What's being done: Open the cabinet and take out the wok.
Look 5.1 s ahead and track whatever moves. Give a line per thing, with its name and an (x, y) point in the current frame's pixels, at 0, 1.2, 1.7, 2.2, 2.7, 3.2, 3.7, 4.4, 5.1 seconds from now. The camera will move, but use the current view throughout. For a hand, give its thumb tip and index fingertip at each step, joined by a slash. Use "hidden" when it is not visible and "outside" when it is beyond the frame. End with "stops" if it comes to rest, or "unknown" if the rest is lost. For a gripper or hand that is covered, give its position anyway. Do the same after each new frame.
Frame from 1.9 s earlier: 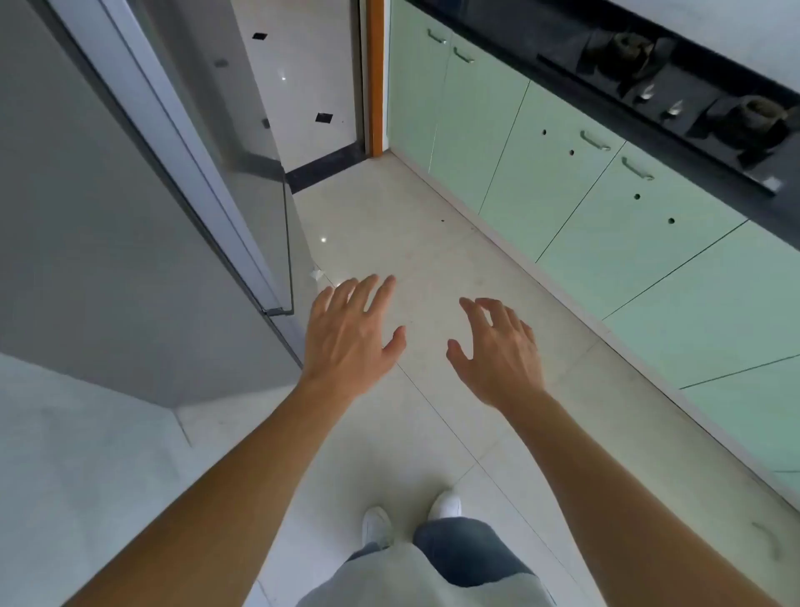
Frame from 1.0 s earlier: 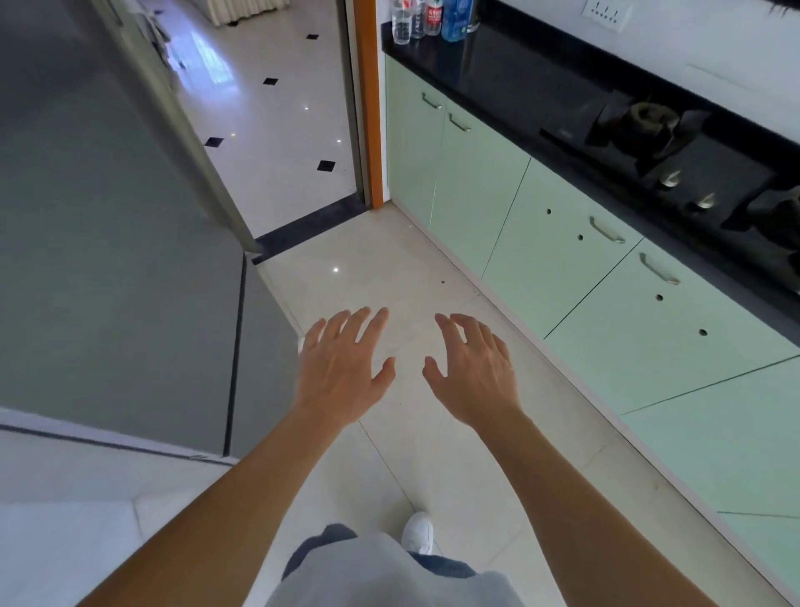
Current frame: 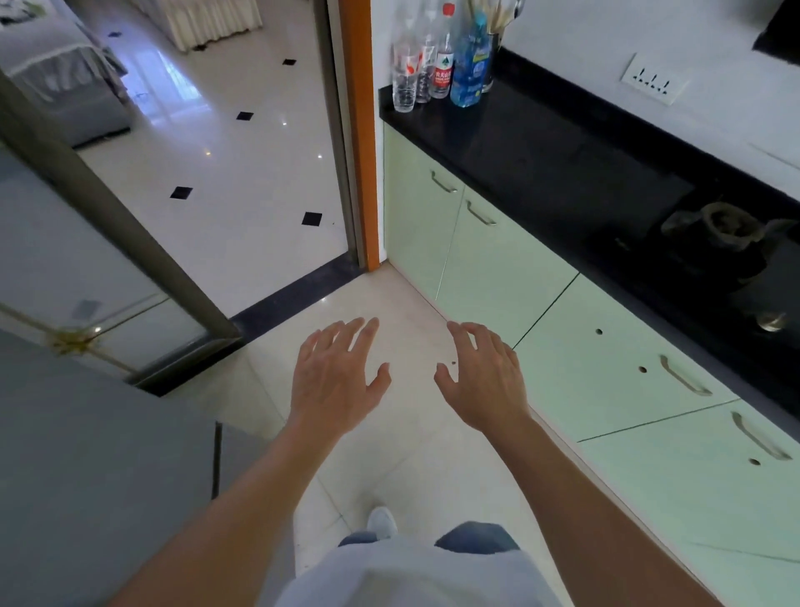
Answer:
light green cabinet door: (419, 215) (419, 215) (419, 215) (419, 215) (426, 225) (393, 209) (361, 209) (354, 208) (352, 215)
light green cabinet door: (500, 272) (500, 272) (500, 272) (500, 272) (498, 277) (501, 298) (499, 335) (517, 369) (520, 389)
left hand: (385, 367)/(368, 324) (444, 152)/(437, 137) (444, 156)/(448, 149) (440, 185)/(452, 176) (431, 201)/(443, 188) (375, 212)/(387, 200) (328, 191)/(338, 164) (331, 206)/(344, 192) (429, 243)/(447, 234)
right hand: (443, 369)/(456, 332) (460, 166)/(468, 153) (469, 175)/(487, 168) (451, 209)/(470, 206) (452, 220)/(467, 215) (429, 254)/(441, 246) (438, 281)/(447, 305) (433, 320)/(462, 313) (467, 276)/(490, 269)

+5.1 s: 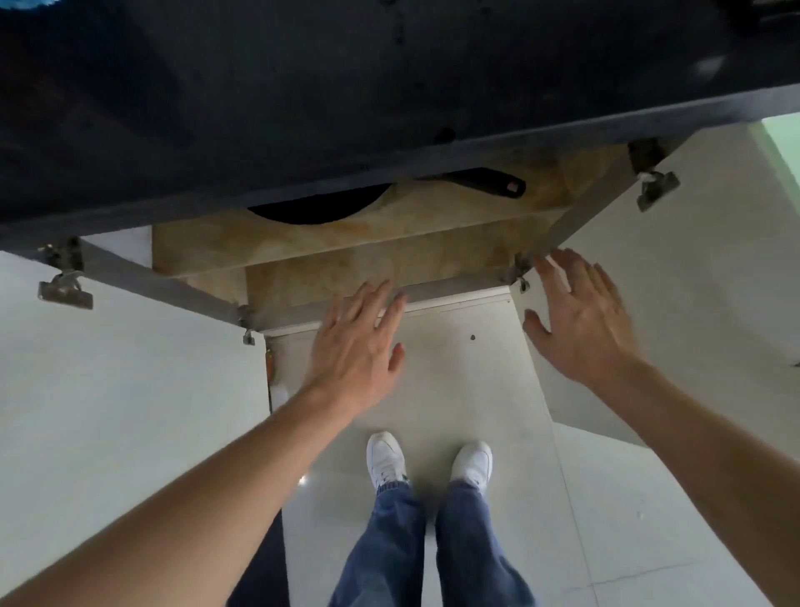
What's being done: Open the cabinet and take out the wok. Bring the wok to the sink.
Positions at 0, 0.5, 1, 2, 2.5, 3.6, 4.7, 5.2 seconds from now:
dark wok with black handle: (320, 204) (326, 202) (378, 198) (396, 210) (403, 229) outside hidden hidden
left hand: (403, 343)/(400, 287) (457, 235)/(469, 168) (474, 286)/(472, 245) (453, 282)/(457, 277) (461, 320)/(466, 311) outside unknown
right hand: (529, 316)/(544, 263) (481, 198)/(492, 164) (482, 294)/(489, 272) (430, 315)/(439, 325) (439, 345)/(447, 373) outside unknown

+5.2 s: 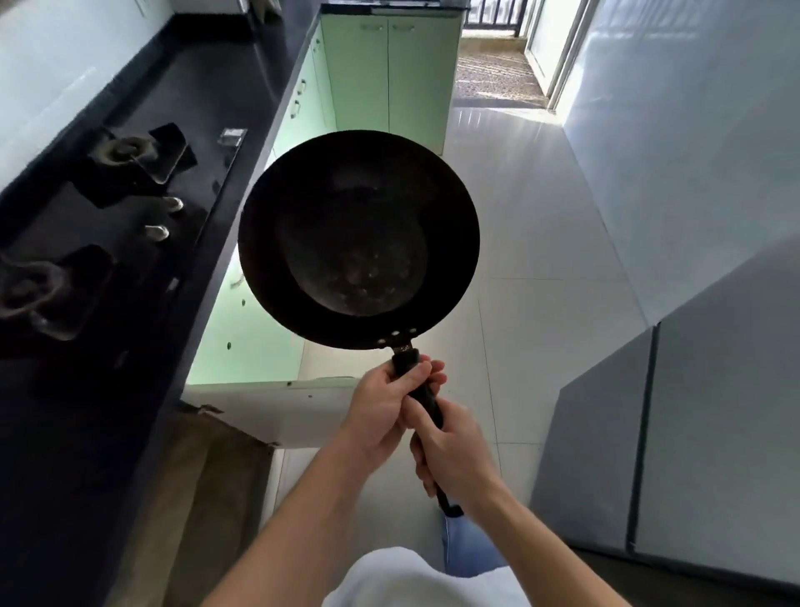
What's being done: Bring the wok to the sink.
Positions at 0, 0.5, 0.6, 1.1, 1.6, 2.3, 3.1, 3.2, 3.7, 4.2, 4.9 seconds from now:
dark wok with black handle: (359, 239) (451, 137) (461, 124) (458, 92) (425, 29) outside outside outside outside outside outside
left hand: (427, 368)/(434, 365) (500, 235)/(502, 242) (508, 221)/(509, 227) (497, 167)/(499, 177) (458, 93)/(460, 105) (471, 36)/(471, 48) (438, 5)/(441, 7) outside outside outside outside
right hand: (407, 404)/(409, 434) (489, 256)/(488, 281) (496, 241)/(496, 266) (488, 179)/(491, 197) (449, 99)/(451, 115) (463, 40)/(465, 52) (434, 5)/(437, 12) outside/(428, 3) outside outside outside

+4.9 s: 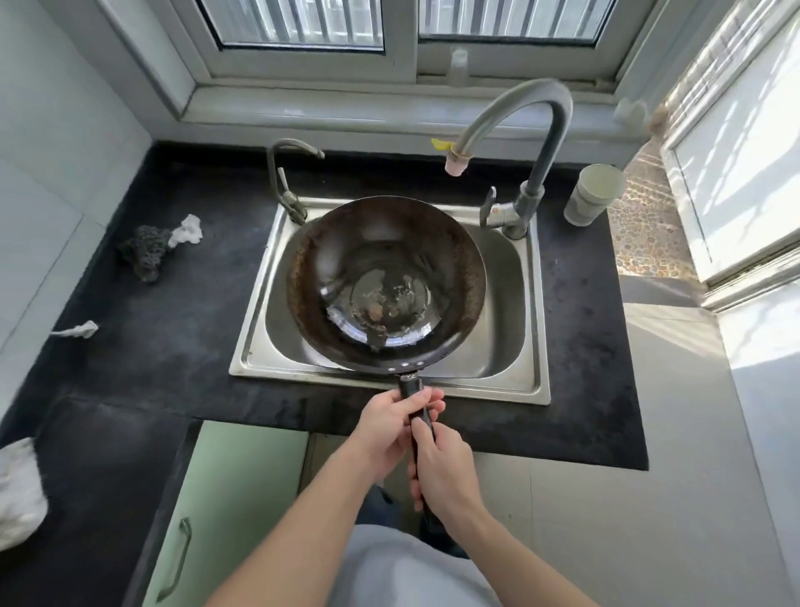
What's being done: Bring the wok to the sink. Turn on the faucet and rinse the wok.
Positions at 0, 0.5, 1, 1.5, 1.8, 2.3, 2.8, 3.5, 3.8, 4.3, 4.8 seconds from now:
left hand: (429, 396)/(440, 398) (406, 398)/(415, 402) (393, 391)/(406, 402) stops
right hand: (419, 424)/(407, 453) (396, 420)/(379, 442) (387, 408)/(368, 434) (406, 388)/(405, 418) (461, 291)/(471, 278) (474, 228)/(495, 190) (474, 235)/(487, 191) (473, 237)/(485, 192) (474, 237)/(485, 192) (475, 237)/(485, 192) (478, 263)/(487, 221)

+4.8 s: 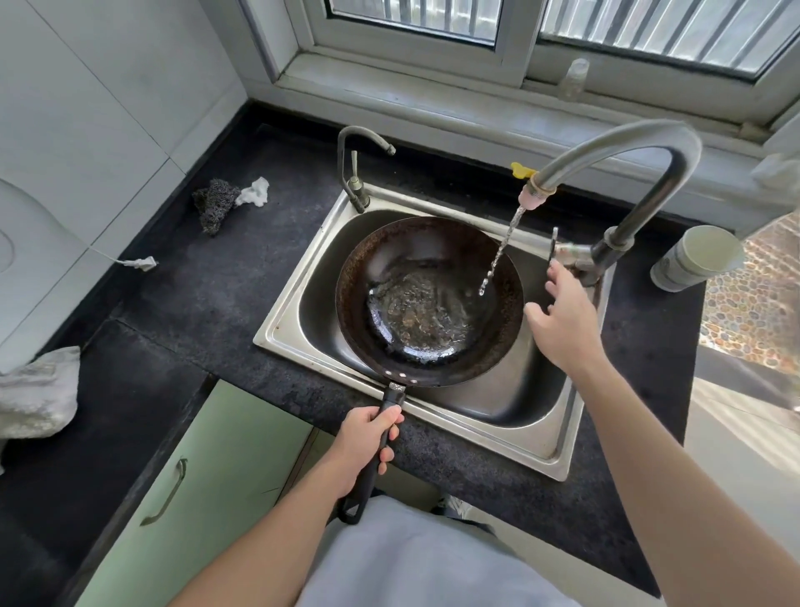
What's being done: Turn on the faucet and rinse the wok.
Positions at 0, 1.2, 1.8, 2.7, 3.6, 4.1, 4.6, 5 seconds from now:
dark wok with black handle: (430, 302) (409, 299) (409, 294) (378, 283) (400, 291) (431, 305) (387, 293) (381, 278)
left hand: (398, 411)/(403, 425) (400, 419)/(410, 431) (402, 430)/(415, 430) (395, 424)/(401, 424) (421, 425)/(423, 430) (443, 434)/(446, 442) (402, 423)/(406, 428) (401, 411)/(403, 417)
right hand: (529, 306)/(553, 263) (362, 429)/(353, 450) (373, 446)/(359, 465) (365, 441)/(356, 460) (393, 444)/(387, 467) (416, 451)/(412, 458) (377, 444)/(367, 463) (375, 432)/(365, 455)

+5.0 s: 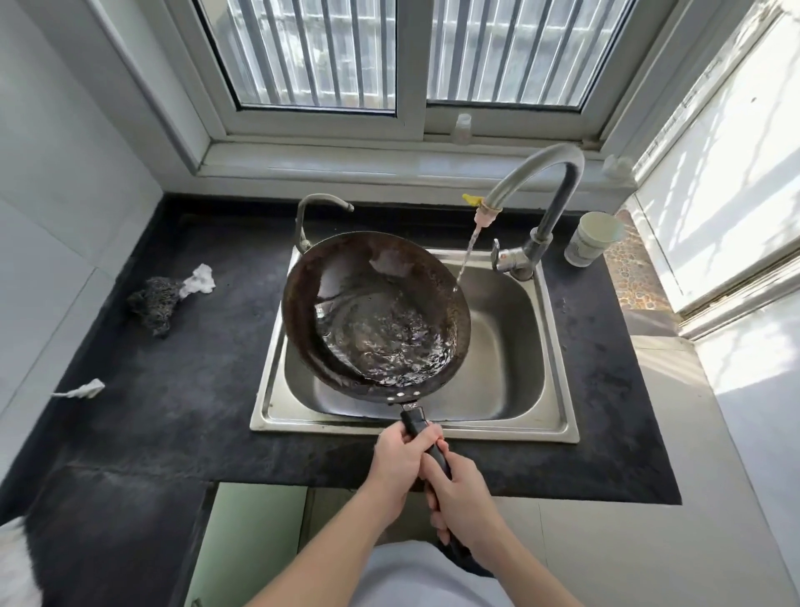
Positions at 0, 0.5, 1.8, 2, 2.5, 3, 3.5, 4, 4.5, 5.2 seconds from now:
dark wok with black handle: (376, 318) (405, 333) (440, 341) (447, 342) (401, 339) (432, 337) (436, 342) (422, 333) (405, 343) (393, 345)
left hand: (435, 432)/(436, 438) (453, 446)/(457, 449) (510, 459)/(513, 461) (513, 461)/(516, 460) (475, 448)/(477, 448) (502, 447)/(508, 450) (499, 458)/(502, 457) (486, 443)/(489, 447) (449, 457)/(450, 457) (444, 459)/(449, 452)
right hand: (422, 459)/(421, 485) (443, 470)/(442, 497) (489, 477)/(501, 457) (494, 481)/(502, 464) (460, 473)/(462, 462) (484, 472)/(492, 452) (484, 483)/(486, 496) (471, 470)/(473, 491) (429, 485)/(430, 507) (425, 507)/(434, 503)

